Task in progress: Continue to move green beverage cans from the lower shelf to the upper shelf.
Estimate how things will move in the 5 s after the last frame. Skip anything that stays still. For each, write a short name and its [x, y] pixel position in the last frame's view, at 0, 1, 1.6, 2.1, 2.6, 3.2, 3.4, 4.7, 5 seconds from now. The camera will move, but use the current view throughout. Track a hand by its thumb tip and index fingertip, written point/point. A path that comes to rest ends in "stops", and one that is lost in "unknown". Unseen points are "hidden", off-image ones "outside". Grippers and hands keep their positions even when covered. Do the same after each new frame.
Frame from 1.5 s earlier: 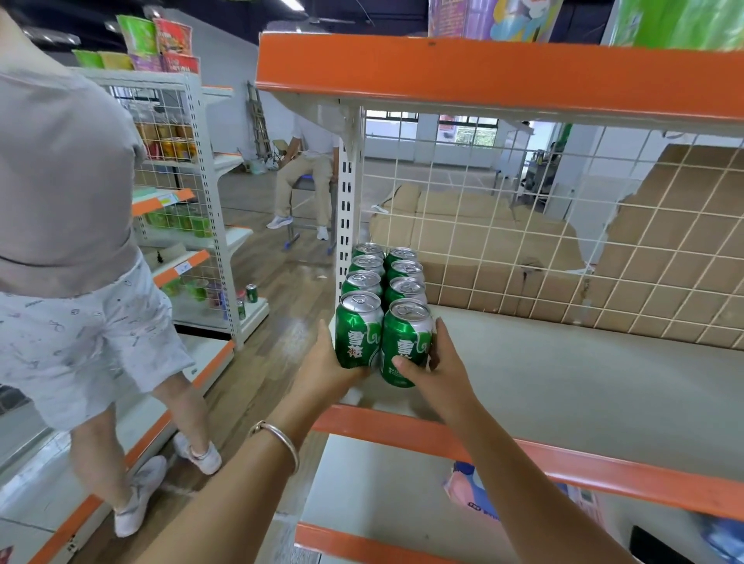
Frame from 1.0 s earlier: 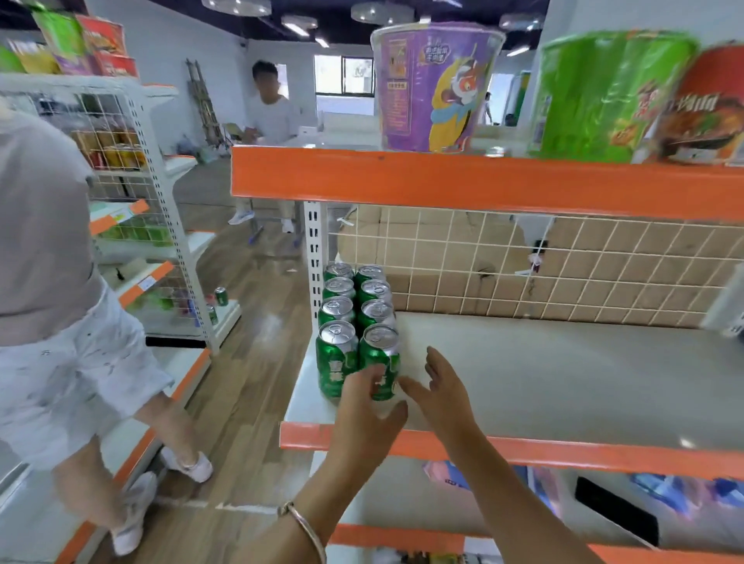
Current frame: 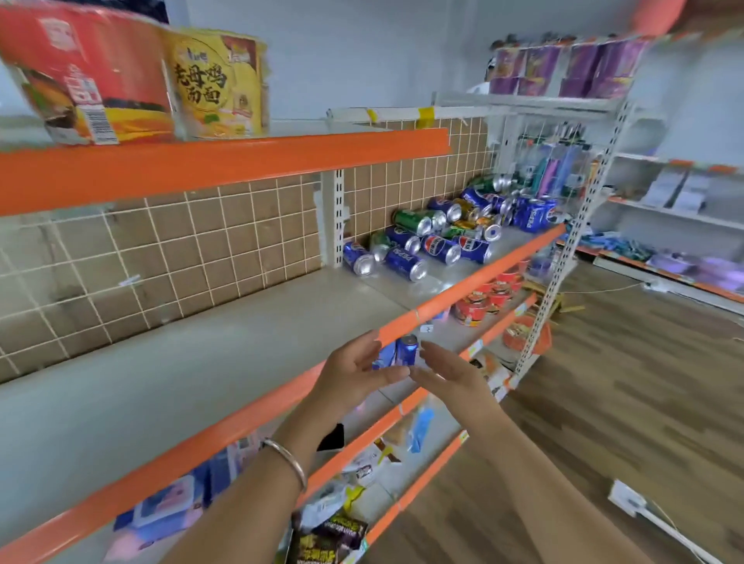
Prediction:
green beverage can: [412, 222] [412, 222] [412, 222] [412, 222] [416, 222] [429, 208] [425, 216] [236, 451] [116, 443]
green beverage can: [431, 217] [431, 217] [431, 217] [431, 217] [435, 215] [448, 196] [452, 196] [306, 371] [181, 375]
left hand: [406, 377]/[397, 346] [489, 242]/[466, 229] [416, 214]/[419, 225] [416, 212]/[400, 223] [425, 211]/[407, 223] [433, 206]/[428, 208] [432, 215]/[423, 214] [265, 439]/[230, 440] [151, 437]/[113, 431]
right hand: [408, 368]/[406, 359] [487, 243]/[490, 236] [464, 218]/[459, 220] [444, 210]/[444, 216] [432, 212]/[433, 217] [450, 206]/[442, 204] [457, 209]/[435, 209] [302, 400]/[252, 403] [184, 404]/[145, 396]

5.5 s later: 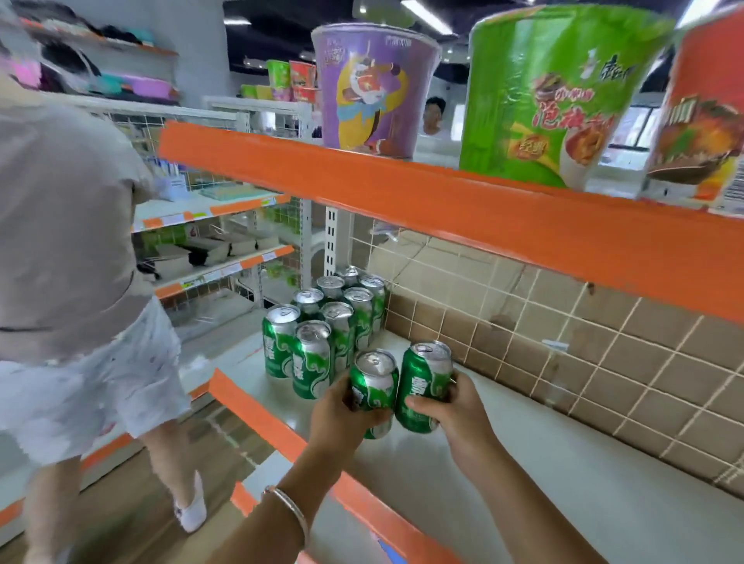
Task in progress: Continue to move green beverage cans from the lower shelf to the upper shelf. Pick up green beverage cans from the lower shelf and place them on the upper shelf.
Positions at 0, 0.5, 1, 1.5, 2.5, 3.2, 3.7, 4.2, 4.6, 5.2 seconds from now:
green beverage can: [373, 393] [371, 366] [368, 365] [377, 361] [384, 332] stops
green beverage can: [424, 386] [417, 365] [395, 317] [401, 307] stops
left hand: [392, 419]/[375, 387] [385, 389]/[371, 361] [379, 394]/[368, 371] [382, 390]/[378, 353] [378, 391]/[370, 349] [372, 397]/[374, 368] [599, 485]/[560, 411] outside unknown
right hand: [402, 407]/[425, 370] [393, 379]/[417, 346] [372, 330]/[391, 315] [392, 376]/[385, 344] [380, 346]/[396, 324] [382, 349]/[392, 329] [594, 486]/[617, 466] outside unknown

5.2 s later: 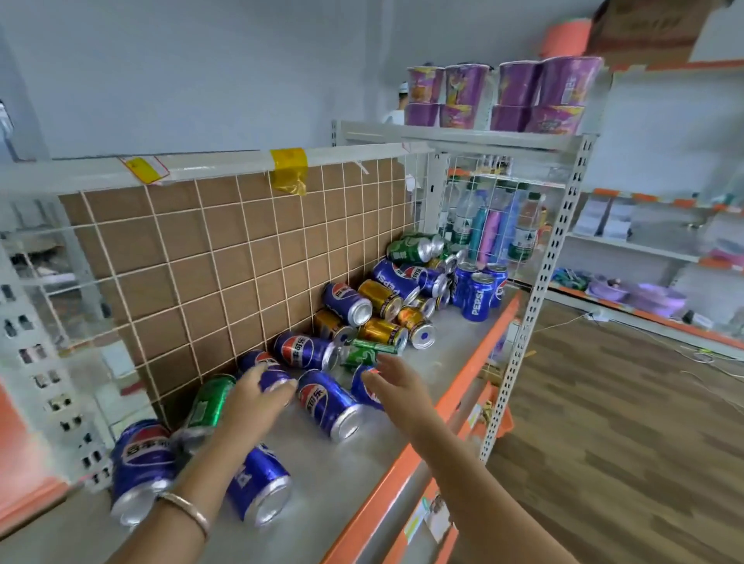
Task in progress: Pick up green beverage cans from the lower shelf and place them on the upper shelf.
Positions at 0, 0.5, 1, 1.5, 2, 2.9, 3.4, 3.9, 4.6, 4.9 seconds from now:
green beverage can: [206, 412] [216, 408] [219, 398] [282, 341] [133, 538] hidden hidden hidden hidden hidden
green beverage can: [370, 354] [362, 354] [369, 345] [333, 328] [217, 472] hidden hidden hidden hidden hidden
left hand: [299, 381]/[270, 362] [244, 410]/[216, 409] [244, 388]/[216, 405] [274, 326]/[295, 325] [183, 543]/[141, 504] unknown
right hand: [363, 375]/[369, 358] [360, 354]/[369, 345] [352, 347]/[369, 341] [327, 306]/[321, 320] [200, 483]/[178, 484] unknown

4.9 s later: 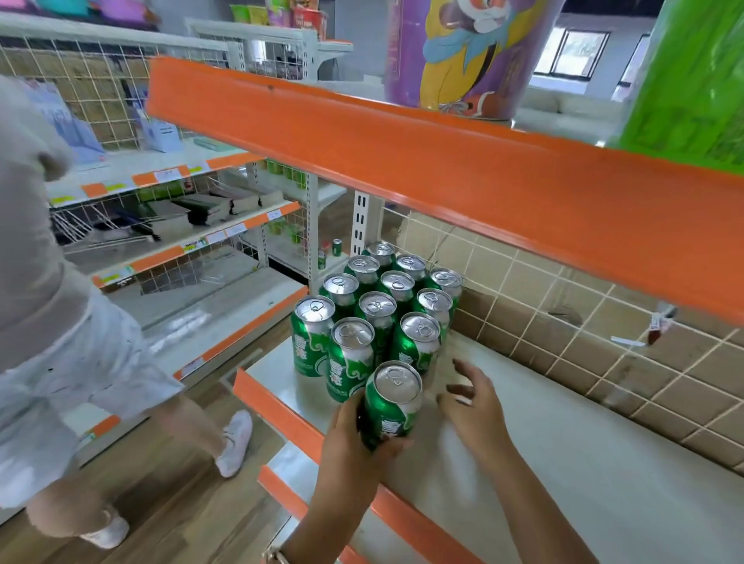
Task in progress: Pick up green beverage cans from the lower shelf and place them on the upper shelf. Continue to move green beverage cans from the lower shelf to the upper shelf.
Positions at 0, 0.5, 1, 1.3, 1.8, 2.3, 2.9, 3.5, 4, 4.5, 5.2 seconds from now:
green beverage can: [391, 405] [398, 388] [393, 385] stops
left hand: [408, 448]/[375, 391] [385, 451]/[374, 388] [397, 475]/[391, 412] [493, 481]/[490, 444] outside unknown
right hand: [434, 397]/[446, 357] [387, 406]/[405, 371] [375, 402]/[416, 371] [492, 446]/[528, 421] outside unknown

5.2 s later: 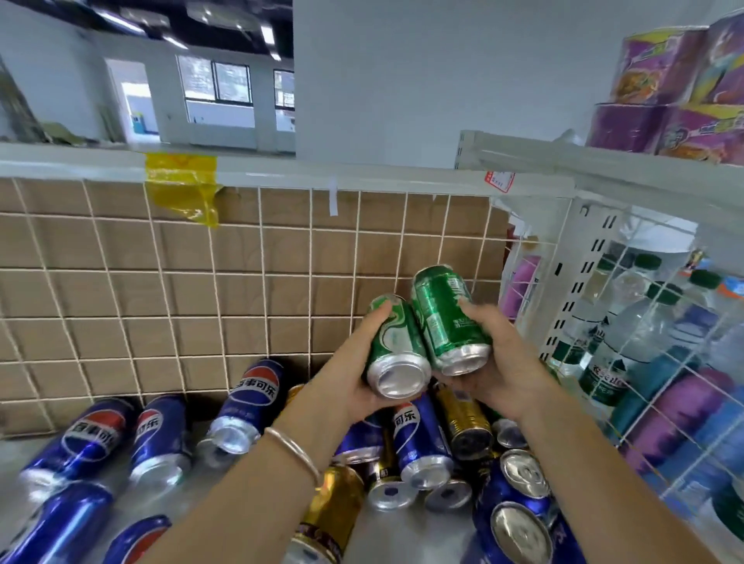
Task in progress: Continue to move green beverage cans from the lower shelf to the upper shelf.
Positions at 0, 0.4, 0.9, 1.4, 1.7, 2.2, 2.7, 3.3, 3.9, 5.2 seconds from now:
green beverage can: [395, 347] [80, 421] hidden hidden hidden hidden hidden hidden hidden outside
green beverage can: [450, 320] [197, 386] hidden hidden hidden hidden outside outside outside outside
left hand: [399, 308]/[420, 328] [104, 410]/[147, 394] unknown
right hand: [455, 310]/[431, 315] [212, 378]/[202, 375] unknown

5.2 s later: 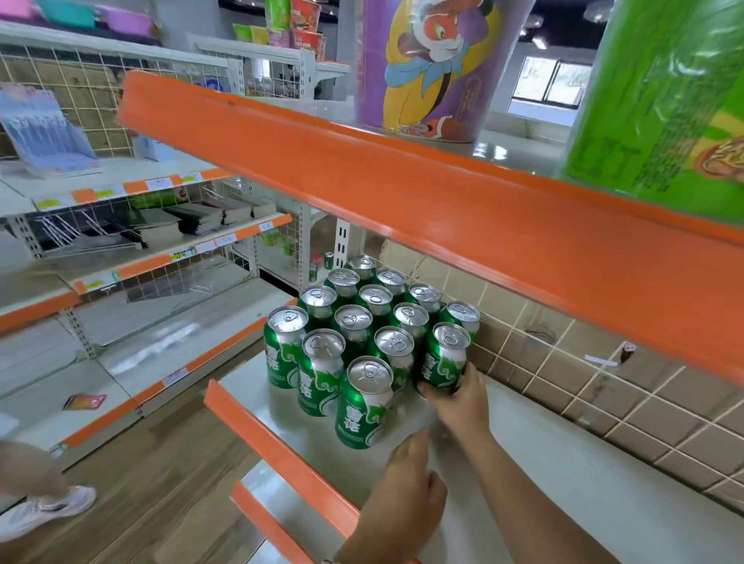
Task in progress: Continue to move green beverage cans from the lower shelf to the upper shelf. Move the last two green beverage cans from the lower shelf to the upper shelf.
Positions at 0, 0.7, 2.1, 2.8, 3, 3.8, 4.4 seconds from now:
left hand: [435, 470]/[431, 414] [646, 537]/[599, 465] unknown
right hand: [418, 389]/[446, 362] [630, 516]/[627, 489] unknown

